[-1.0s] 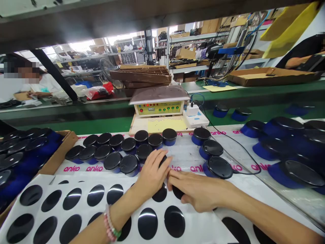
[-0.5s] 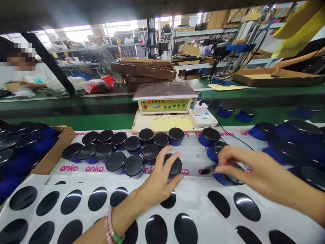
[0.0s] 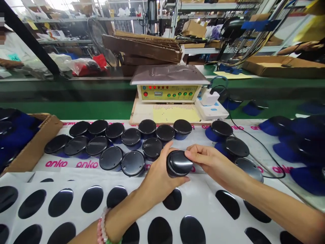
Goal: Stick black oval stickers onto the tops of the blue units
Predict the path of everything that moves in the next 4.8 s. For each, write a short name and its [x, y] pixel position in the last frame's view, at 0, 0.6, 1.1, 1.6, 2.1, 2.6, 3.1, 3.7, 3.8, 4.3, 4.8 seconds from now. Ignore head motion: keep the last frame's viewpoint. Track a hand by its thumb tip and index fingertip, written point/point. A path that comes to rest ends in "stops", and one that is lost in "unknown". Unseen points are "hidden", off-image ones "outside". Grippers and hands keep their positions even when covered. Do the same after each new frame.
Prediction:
black oval sticker: [181, 161] [178, 162] [178, 162] [183, 162] [181, 153] stops
blue unit with black top: [178, 165] [177, 165] [178, 165] [181, 166] [179, 156] stops
blue unit with black top: [248, 170] [248, 170] [248, 170] [248, 170] [248, 170] [248, 170] [248, 170] [248, 170] [250, 176] [247, 182] [208, 149]
blue unit with black top: [255, 108] [255, 108] [255, 108] [255, 108] [255, 108] hidden hidden outside outside outside outside
left hand: [187, 179]/[174, 141] [186, 178]/[175, 141] [185, 178]/[175, 141] [184, 173]/[186, 151] [190, 172]/[207, 160] [220, 181]/[231, 170] [222, 183]/[233, 180] [250, 193]/[257, 165] [259, 197]/[261, 164] [248, 198]/[245, 158] [200, 130]/[204, 114]
right hand: [186, 152]/[195, 161] [182, 152]/[191, 159] [181, 152]/[190, 159] [190, 168]/[185, 164] [225, 128]/[229, 119] [230, 96]/[232, 92] unknown

